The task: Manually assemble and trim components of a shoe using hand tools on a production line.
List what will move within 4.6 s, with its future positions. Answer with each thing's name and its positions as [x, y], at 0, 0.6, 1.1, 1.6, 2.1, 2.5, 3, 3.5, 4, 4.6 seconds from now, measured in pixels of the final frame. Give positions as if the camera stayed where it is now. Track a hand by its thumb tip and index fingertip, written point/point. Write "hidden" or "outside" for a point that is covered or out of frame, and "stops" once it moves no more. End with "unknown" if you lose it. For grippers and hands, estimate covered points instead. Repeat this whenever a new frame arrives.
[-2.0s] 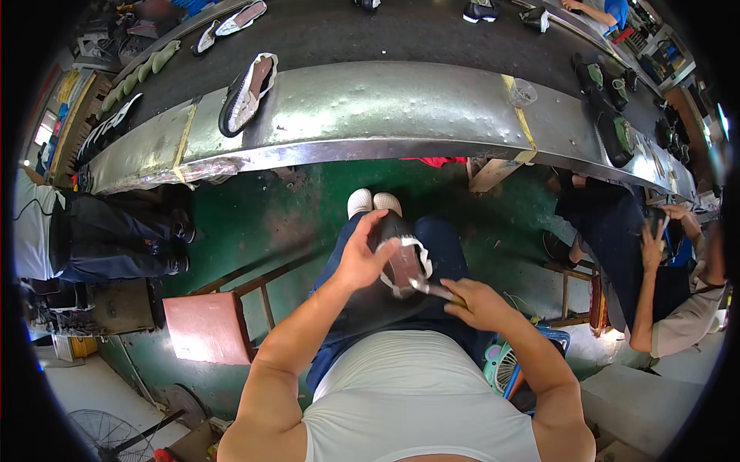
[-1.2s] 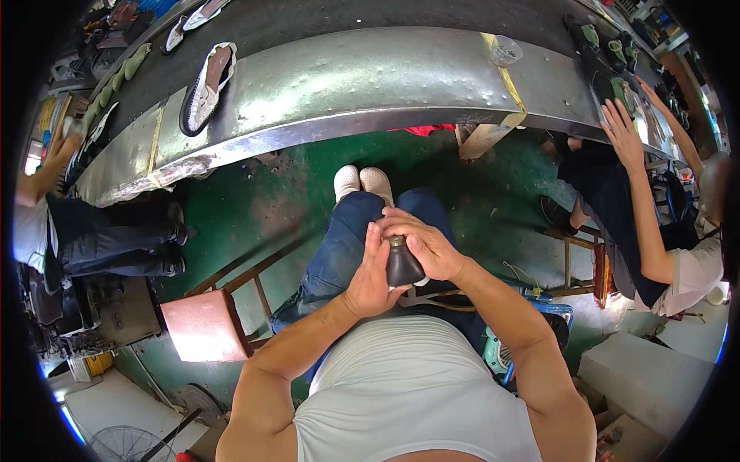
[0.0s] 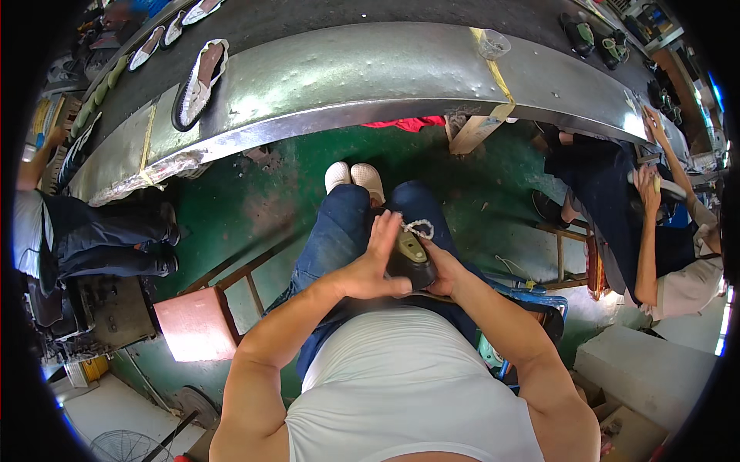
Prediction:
metal lasting pliers: [426, 287] [426, 287] [426, 287] [426, 287] [426, 293] [458, 257] [425, 255] [421, 239] [441, 234] [419, 234]
black shoe on green last: [410, 258] [399, 256] [417, 240] [423, 199] [397, 224] [402, 227] [405, 228] [404, 223] [403, 223] [400, 231]
left hand: [409, 280]/[396, 211] [369, 199]/[388, 205] [381, 186]/[396, 203] [416, 241]/[391, 187] [386, 226]/[382, 227] [392, 258]/[388, 229] [400, 262]/[379, 234] [378, 235]/[373, 221] [398, 247]/[400, 220] [390, 254]/[374, 227]
right hand: [421, 234]/[399, 245] [418, 246]/[401, 257] [429, 276]/[432, 222] [436, 206]/[443, 156] [452, 308]/[442, 282] [460, 287]/[449, 274] [449, 267]/[444, 250] [438, 255]/[435, 229] [451, 250]/[454, 244] [427, 247]/[435, 251]

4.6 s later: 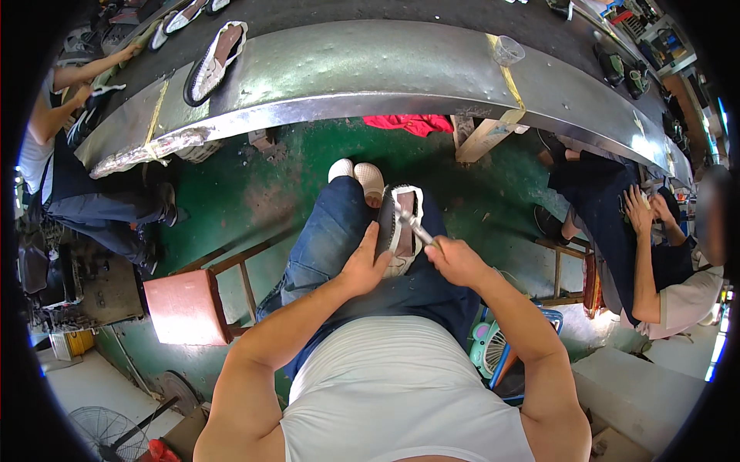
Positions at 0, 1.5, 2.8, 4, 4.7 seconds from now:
metal lasting pliers: [421, 232] [439, 266] [415, 245] [415, 258] [466, 190]
black shoe on green last: [400, 231] [390, 243] [396, 239] [399, 246] [388, 242]
left hand: [388, 253]/[374, 225] [384, 247]/[376, 225] [387, 237]/[379, 216] [397, 250]/[377, 222] [375, 266]/[369, 238]
right hand: [426, 249]/[434, 255] [447, 289]/[446, 273] [420, 268]/[420, 266] [424, 270]/[431, 265] [469, 220]/[479, 197]

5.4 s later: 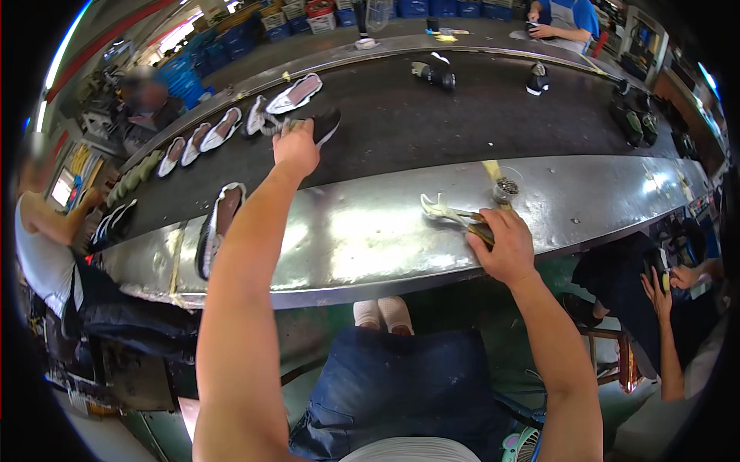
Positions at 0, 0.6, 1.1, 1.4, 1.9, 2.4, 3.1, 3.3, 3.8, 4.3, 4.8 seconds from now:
metal lasting pliers: [458, 218] [462, 217] [465, 213] [450, 326] [388, 424] [390, 422] [381, 412] [409, 440] [380, 431] [342, 414] [399, 361]
black shoe on green last: [310, 127] [312, 177] stops
black shoe on green last: [220, 229] [224, 226] [271, 396] [340, 429] [351, 436] [354, 428] [350, 431] [340, 438] [352, 448] [344, 445] [364, 405]
left hand: [314, 142]/[311, 122] [234, 198]/[222, 190] [262, 375]/[240, 326] [329, 400]/[322, 374] [346, 409]/[337, 379] [350, 399]/[346, 372] [340, 395]/[337, 375] [353, 441]/[325, 402] outside/[338, 443] [371, 457]/[319, 436] [368, 413]/[351, 382]
right hand: [473, 237]/[484, 214] [475, 234]/[487, 212] [479, 229]/[490, 207] [456, 336]/[445, 336] [395, 446]/[392, 433] [390, 437]/[388, 435] [402, 428]/[400, 412] [419, 448]/[403, 429] [372, 453]/[364, 428] [339, 436]/[333, 418] [376, 416]/[398, 368]

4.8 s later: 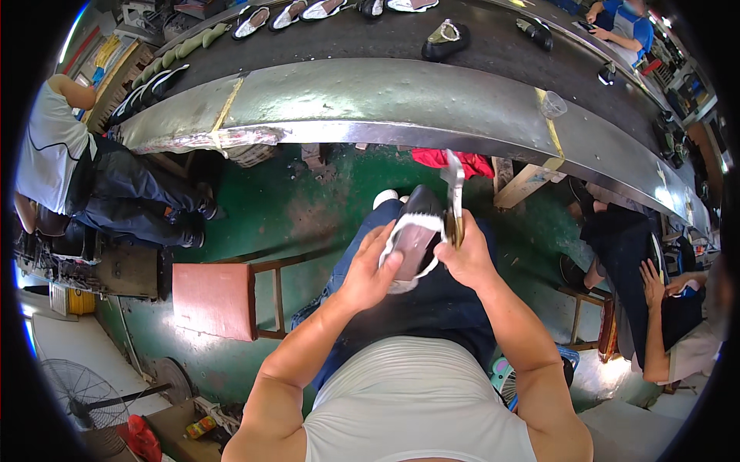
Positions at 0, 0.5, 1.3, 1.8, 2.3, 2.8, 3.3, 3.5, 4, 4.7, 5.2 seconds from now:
metal lasting pliers: [454, 199] [496, 285] [450, 299] [475, 293] [471, 278] [452, 294] [484, 293] [500, 289] [477, 298] [450, 291] [461, 298]
black shoe on green last: [413, 239] [447, 279] [449, 275] [456, 278] [456, 276] [448, 278] [447, 266] [447, 256] [441, 278] [435, 276] [444, 277]
left hand: [404, 262]/[395, 224] [432, 288]/[448, 270] [422, 262]/[424, 269] [441, 287]/[453, 266] [439, 301]/[454, 277] [426, 294]/[425, 266] [418, 296]/[422, 246] [447, 266]/[442, 208] [427, 248]/[438, 251] [422, 257]/[425, 251] [447, 261]/[436, 247]
right hand: [426, 248]/[443, 217] [487, 304]/[486, 298] [460, 319]/[464, 311] [484, 315]/[485, 305] [476, 292]/[480, 295] [457, 312]/[462, 311] [479, 318]/[478, 312] [491, 314]/[489, 306] [484, 318]/[484, 302] [454, 310]/[459, 304] [461, 310]/[456, 314]

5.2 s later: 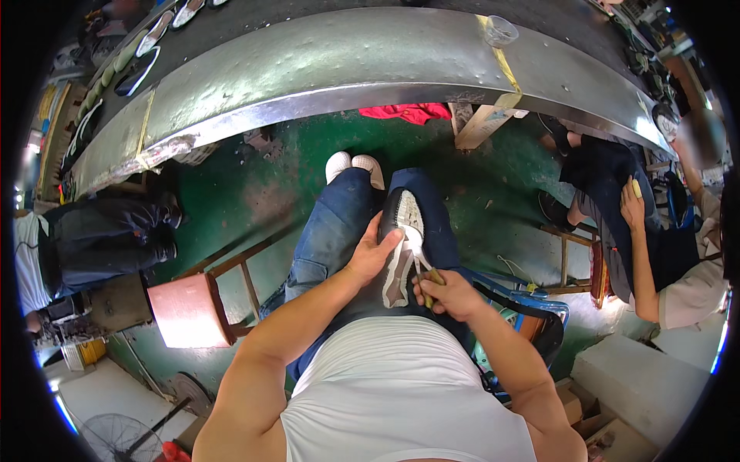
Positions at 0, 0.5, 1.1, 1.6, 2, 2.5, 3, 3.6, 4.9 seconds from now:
metal lasting pliers: [423, 268] [426, 224] [445, 243] [434, 281] [445, 263] [428, 273] [460, 226] [444, 52] [459, 77]
black shoe on green last: [401, 246] [404, 248] [400, 250] [406, 250] [406, 248] [406, 246] [400, 244] [293, 54] outside
left hand: [399, 230]/[388, 212] [409, 231]/[386, 218] [411, 237]/[385, 220] [416, 245]/[391, 218] [407, 273]/[377, 230] [404, 295]/[375, 233] [407, 219]/[385, 212] [325, 34]/[306, 16] [225, 1]/[195, 14]
right hand: [424, 281]/[420, 285] [436, 244]/[445, 249] [451, 265]/[457, 273] [450, 298]/[452, 291] [455, 285]/[458, 290] [441, 285]/[448, 285] [467, 231]/[462, 246] [458, 71]/[470, 52] [470, 95]/[479, 69]

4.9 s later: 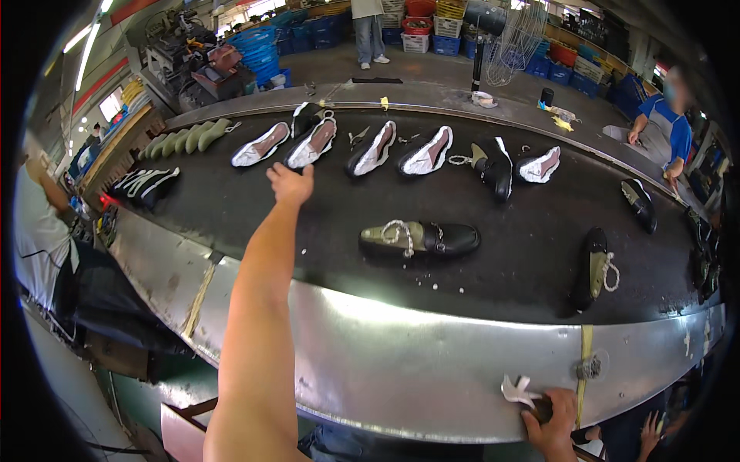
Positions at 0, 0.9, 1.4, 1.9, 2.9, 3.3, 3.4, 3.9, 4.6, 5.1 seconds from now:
metal lasting pliers: [526, 396] [511, 388] [484, 456] outside outside outside outside outside outside outside
black shoe with white lining: [312, 143] [294, 211] outside outside outside outside outside outside outside outside
left hand: [307, 166]/[271, 163] [281, 241]/[290, 237] outside outside/[428, 446] outside/[384, 455] outside/[389, 456] outside/[389, 457] outside/[391, 453] outside/[390, 455] outside/[384, 448]
right hand: [527, 415]/[548, 395] [514, 406]/[535, 388] outside/[496, 458] outside outside outside outside outside outside outside

